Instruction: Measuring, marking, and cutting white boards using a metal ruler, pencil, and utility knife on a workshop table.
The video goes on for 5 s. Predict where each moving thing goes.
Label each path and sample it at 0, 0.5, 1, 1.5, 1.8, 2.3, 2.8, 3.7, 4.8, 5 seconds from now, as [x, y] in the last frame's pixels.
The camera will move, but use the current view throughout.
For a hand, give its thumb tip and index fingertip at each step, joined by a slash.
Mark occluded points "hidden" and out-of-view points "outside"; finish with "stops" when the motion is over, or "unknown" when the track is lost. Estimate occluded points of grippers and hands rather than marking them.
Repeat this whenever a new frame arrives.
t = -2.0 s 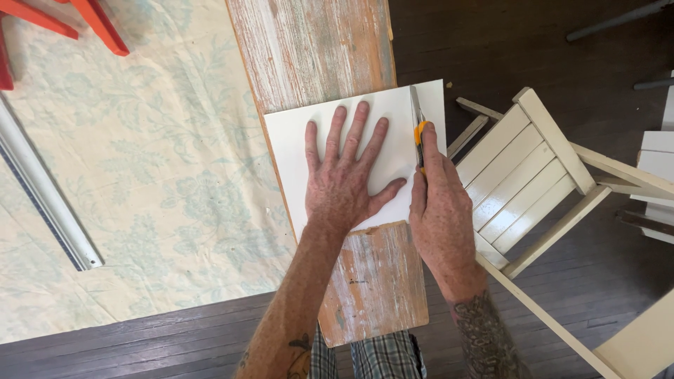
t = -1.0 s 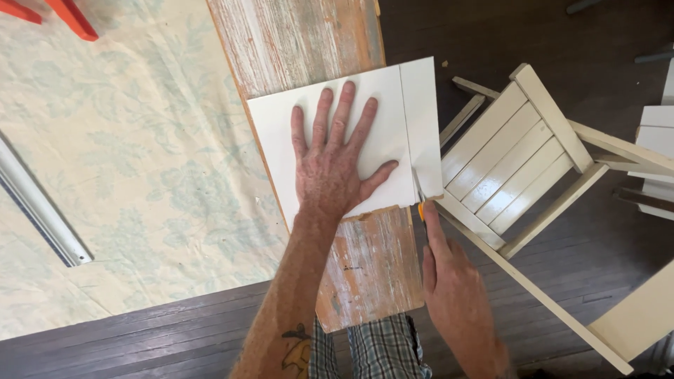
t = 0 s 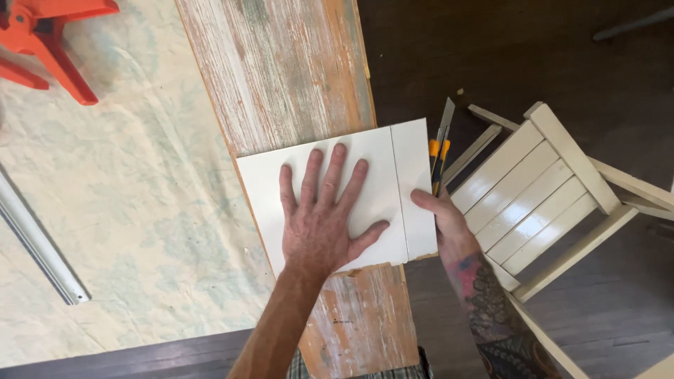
yellow and black utility knife: [439, 153] [499, 184] [401, 190] [397, 188] [406, 237] [432, 345] [380, 277] [383, 227] [404, 174] [406, 171]
white square board: [329, 203] [327, 211] [326, 208] [323, 205] [326, 209] [324, 207] [329, 211] [337, 196] [339, 188] [338, 189]
left hand: [390, 221]/[365, 160] [388, 226]/[363, 165] [388, 225]/[364, 165] [387, 222]/[363, 162] [387, 221]/[362, 162] [385, 222]/[361, 161] [414, 142]/[419, 111] [427, 137]/[428, 135] [428, 123]/[435, 129] [428, 122]/[435, 129]
right hand: [410, 197]/[403, 178] [461, 199]/[482, 169] [395, 220]/[407, 175] [395, 225]/[403, 176] [402, 269]/[411, 220] [431, 369]/[436, 325] [369, 299]/[392, 263] [381, 254]/[390, 219] [401, 206]/[414, 162] [402, 206]/[417, 159]

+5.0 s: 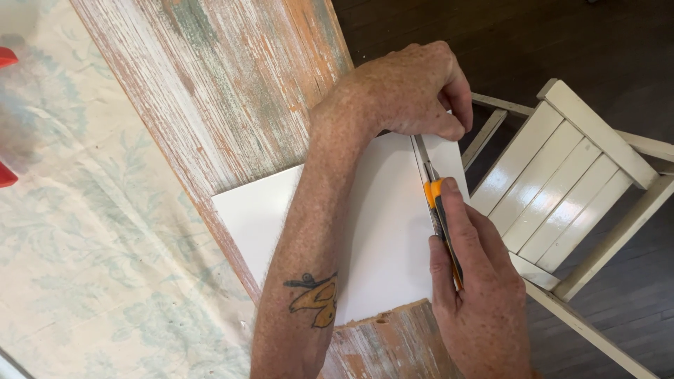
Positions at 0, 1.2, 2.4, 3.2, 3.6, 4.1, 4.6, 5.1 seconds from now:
yellow and black utility knife: [436, 200] [437, 212] hidden [436, 206] [436, 218] [462, 317] [462, 269] [436, 200]
left hand: [452, 132]/[461, 138] [447, 135]/[453, 143] [460, 133]/[466, 132] [452, 136]/[468, 134] [445, 134]/[459, 140] [450, 136]/[461, 137] [454, 132]/[469, 127] [449, 132]/[467, 117]
right hand: [437, 245]/[448, 184] [440, 262]/[449, 197] unknown

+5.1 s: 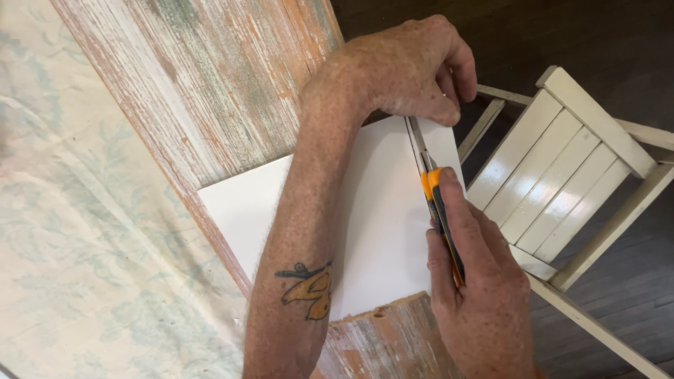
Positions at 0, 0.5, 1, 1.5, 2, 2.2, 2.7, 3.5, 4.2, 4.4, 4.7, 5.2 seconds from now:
yellow and black utility knife: [433, 192] [429, 191] [429, 186] [451, 266] [479, 346] [531, 353] [433, 184] [429, 188] [439, 225] [458, 282] [473, 335] [448, 214]
left hand: [446, 121]/[465, 105] [442, 122]/[463, 113] [443, 123]/[460, 117] [440, 119]/[458, 117] [445, 121]/[461, 119] [445, 119]/[463, 116] [441, 121]/[459, 112] [436, 122]/[458, 112] [434, 120]/[459, 113] [434, 120]/[460, 109] [439, 120]/[463, 109] [440, 115]/[466, 105]
right hand: [433, 238]/[447, 176] [435, 235]/[442, 176] [435, 238]/[443, 166] [457, 317]/[465, 256] [456, 320]/[468, 268] [492, 318]/[508, 267] [435, 231]/[444, 168] [429, 233]/[442, 169] [445, 277]/[453, 214] [469, 335]/[469, 275] [465, 365]/[480, 314] [450, 260]/[461, 205]

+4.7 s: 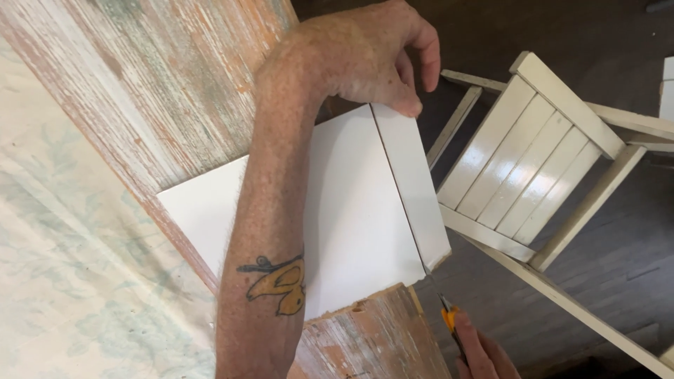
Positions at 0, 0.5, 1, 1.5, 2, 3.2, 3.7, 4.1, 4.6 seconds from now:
yellow and black utility knife: [451, 321] [413, 205] [388, 172] [422, 254] [469, 288] [413, 239] [412, 205] [394, 175] [382, 167]
right hand: [444, 351]/[456, 300] [417, 251]/[425, 196] [398, 219]/[399, 149] [433, 301]/[436, 239] [476, 336]/[472, 280] [427, 292]/[426, 223] [414, 252]/[421, 195] [399, 225]/[406, 158] [390, 217]/[392, 146]

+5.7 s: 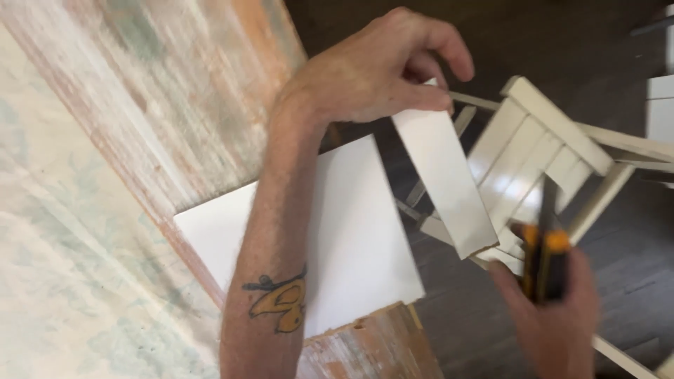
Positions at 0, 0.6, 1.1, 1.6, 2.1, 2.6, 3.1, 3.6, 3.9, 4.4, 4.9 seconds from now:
yellow and black utility knife: [546, 251] [554, 245] outside [523, 157] [495, 249] [241, 255] [182, 349] [182, 349] [182, 349] hidden hidden
white square board: [318, 240] [343, 230] [357, 215] [366, 204] [373, 196] [180, 374] outside outside outside outside outside
narrow white board strip: [447, 177] [587, 196] outside outside hidden hidden hidden hidden hidden hidden hidden
left hand: [451, 104]/[462, 85] [390, 193]/[377, 154] unknown
right hand: [493, 270]/[524, 246] [543, 234]/[533, 233] outside [521, 185]/[514, 162] [433, 273]/[435, 240] [225, 287]/[250, 238] outside outside outside outside outside

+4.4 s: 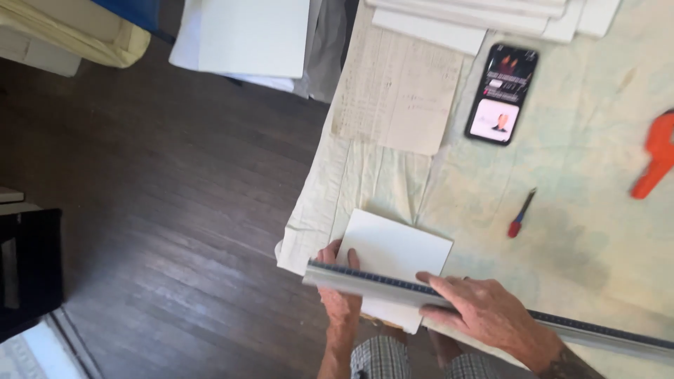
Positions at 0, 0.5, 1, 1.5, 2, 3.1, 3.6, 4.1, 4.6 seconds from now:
long metal ruler: [490, 311] [476, 282] [474, 270] [476, 272] [477, 273] [478, 275] [482, 272] [496, 286] [496, 284]
left hand: [350, 249]/[342, 241] [369, 254]/[339, 229] [375, 247]/[345, 224] stops
right hand: [424, 315]/[419, 276] [432, 284]/[430, 246] [444, 274]/[442, 252] [445, 274]/[448, 248] [443, 270]/[444, 248] [438, 270]/[444, 247] [437, 269]/[444, 246] [437, 268]/[455, 248] [433, 270]/[452, 258]

